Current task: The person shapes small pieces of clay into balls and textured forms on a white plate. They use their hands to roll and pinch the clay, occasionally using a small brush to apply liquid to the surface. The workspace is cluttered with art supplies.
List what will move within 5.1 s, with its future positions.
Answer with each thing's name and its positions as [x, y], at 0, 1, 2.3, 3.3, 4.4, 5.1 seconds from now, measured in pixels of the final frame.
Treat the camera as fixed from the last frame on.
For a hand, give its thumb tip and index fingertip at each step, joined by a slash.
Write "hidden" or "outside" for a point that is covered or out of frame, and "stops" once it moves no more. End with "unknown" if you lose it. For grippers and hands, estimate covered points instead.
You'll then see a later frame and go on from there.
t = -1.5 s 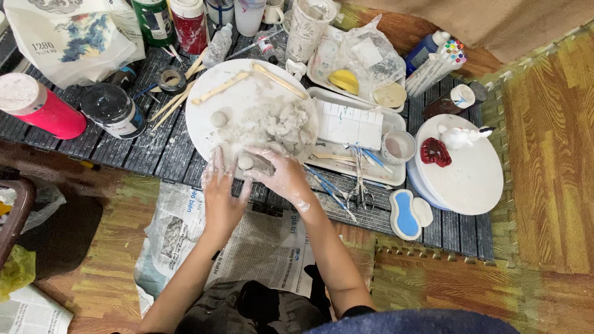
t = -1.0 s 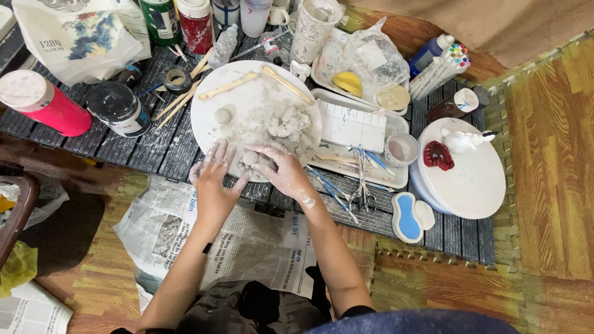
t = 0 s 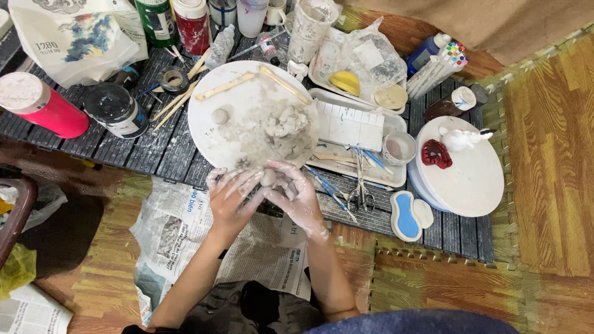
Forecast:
smooth gray clay ball: [267, 177] [266, 191] [270, 192] [246, 175] [232, 153] [237, 157]
small textured clay form: [243, 164] [243, 164] [243, 164] [243, 164] [243, 164] [271, 168]
left hand: [265, 189]/[258, 176] [271, 199]/[245, 184] [270, 202]/[262, 183] [251, 183]/[246, 168] [237, 164]/[234, 146] [264, 182]/[265, 165]
right hand: [268, 193]/[272, 165] [272, 199]/[272, 183] [283, 196]/[274, 182] [273, 184]/[271, 167] [276, 175]/[276, 165] [273, 180]/[279, 162]

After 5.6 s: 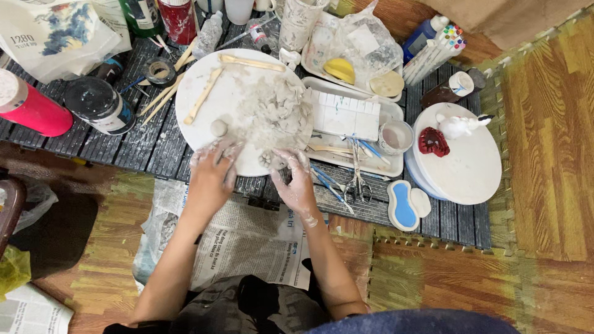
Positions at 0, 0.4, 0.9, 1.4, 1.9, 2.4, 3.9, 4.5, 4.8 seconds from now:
smooth gray clay ball: [229, 148] [241, 156] [240, 155] [226, 149] [210, 138] [194, 129] hidden hidden hidden
left hand: [236, 167]/[241, 145] [244, 166]/[242, 148] [245, 166]/[239, 146] [228, 167]/[217, 142] [214, 152]/[208, 137] [198, 134]/[182, 115] [261, 175]/[259, 157] [264, 135]/[259, 114] [266, 123]/[262, 102]
right hand: [273, 172]/[276, 151] [272, 174]/[274, 156] [266, 177]/[265, 162] [265, 176]/[263, 164] [254, 179]/[253, 172] [268, 173]/[266, 168] [272, 170]/[270, 148] [292, 122]/[293, 109] [290, 115]/[290, 105]

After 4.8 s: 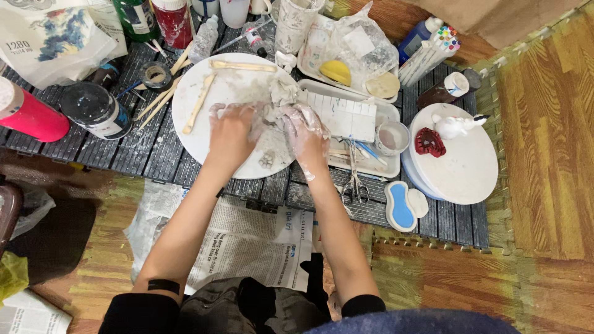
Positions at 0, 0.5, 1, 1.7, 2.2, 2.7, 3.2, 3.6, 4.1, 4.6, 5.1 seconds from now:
tiny bit of gray clay: hidden [296, 130] [288, 155] hidden hidden hidden hidden hidden [262, 183] [198, 154] [205, 175]
left hand: [262, 129]/[257, 107] [251, 141]/[247, 123] [229, 175]/[227, 159] [209, 146]/[252, 138] [211, 154]/[259, 129] [171, 206]/[177, 130] [191, 156]/[227, 121] [214, 139]/[256, 124] [234, 178]/[249, 171] [196, 163]/[193, 149] [202, 178]/[203, 172]
right hand: [285, 120]/[285, 111] [293, 133]/[296, 129] [294, 154]/[292, 148] [230, 192]/[233, 182] [202, 222]/[206, 165] [207, 230]/[195, 156] [217, 191]/[222, 131] [249, 185]/[245, 175] [265, 194]/[272, 184] [294, 167]/[291, 163] [252, 198]/[254, 191]

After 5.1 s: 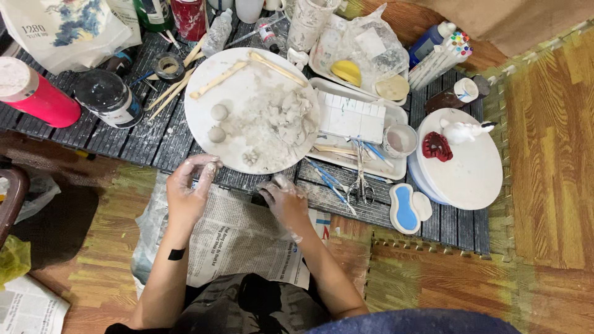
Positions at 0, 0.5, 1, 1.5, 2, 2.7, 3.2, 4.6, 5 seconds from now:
tiny bit of gray clay: [217, 164] [268, 193] [268, 192] [259, 191] [252, 199] [245, 184] [252, 191] hidden hidden
left hand: [214, 167]/[215, 161] [264, 203]/[266, 186] [261, 200]/[265, 186] [258, 197]/[256, 184] [251, 202]/[248, 193] [245, 190]/[241, 165] [251, 195]/[252, 188] [221, 141]/[271, 127] [227, 145]/[262, 131]
right hand: [260, 191]/[261, 184] [271, 199]/[273, 189] [273, 197]/[276, 190] [286, 167]/[286, 167] [294, 118]/[303, 111] [284, 148]/[288, 136] [253, 203]/[257, 187] [223, 155]/[229, 112] [257, 188]/[251, 171]

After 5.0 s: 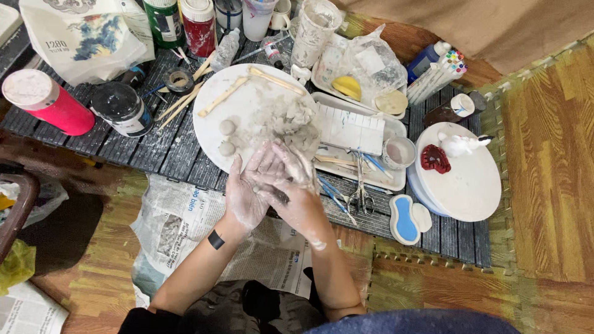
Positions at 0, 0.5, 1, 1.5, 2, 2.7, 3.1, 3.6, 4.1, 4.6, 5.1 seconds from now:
tiny bit of gray clay: hidden [301, 180] [278, 162] [264, 151] [260, 153] hidden hidden hidden hidden hidden hidden
left hand: [236, 155]/[269, 142] [203, 163]/[221, 154] [240, 174]/[242, 169] [244, 177]/[246, 170] [246, 179]/[247, 170] [262, 182]/[253, 167] [263, 184]/[253, 165] [258, 179]/[254, 164] [257, 182]/[250, 164] stops
right hand: [263, 196]/[258, 180] [302, 177]/[309, 162] [281, 165]/[282, 159] [270, 152]/[266, 144] [263, 157]/[257, 149] [269, 163]/[262, 155] [274, 173]/[267, 160] stops

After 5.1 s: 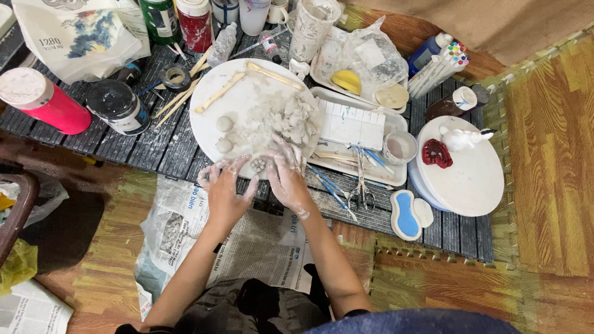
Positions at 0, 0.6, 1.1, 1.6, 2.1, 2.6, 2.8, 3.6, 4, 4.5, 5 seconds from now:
smooth gray clay ball: [224, 145] [224, 145] [224, 145] [224, 145] [235, 153] [247, 177] [256, 186] [226, 189] [253, 195] [256, 195] [262, 197]
left hand: [256, 180]/[246, 157] [255, 177]/[246, 162] [254, 175]/[246, 159] [252, 174]/[236, 158] [240, 164]/[231, 146] [237, 175]/[255, 173] [248, 183]/[263, 178] [212, 185]/[233, 181] [239, 193]/[257, 189] [241, 187]/[259, 189] [248, 189]/[264, 192]
right hand: [271, 169]/[262, 156] [266, 174]/[265, 161] [264, 175]/[268, 157] [268, 174]/[270, 154] [266, 175]/[269, 157] [254, 193]/[261, 170] [250, 199]/[256, 176] [338, 185]/[340, 177] [346, 208]/[345, 202] [377, 210]/[377, 204] [381, 213]/[382, 206]

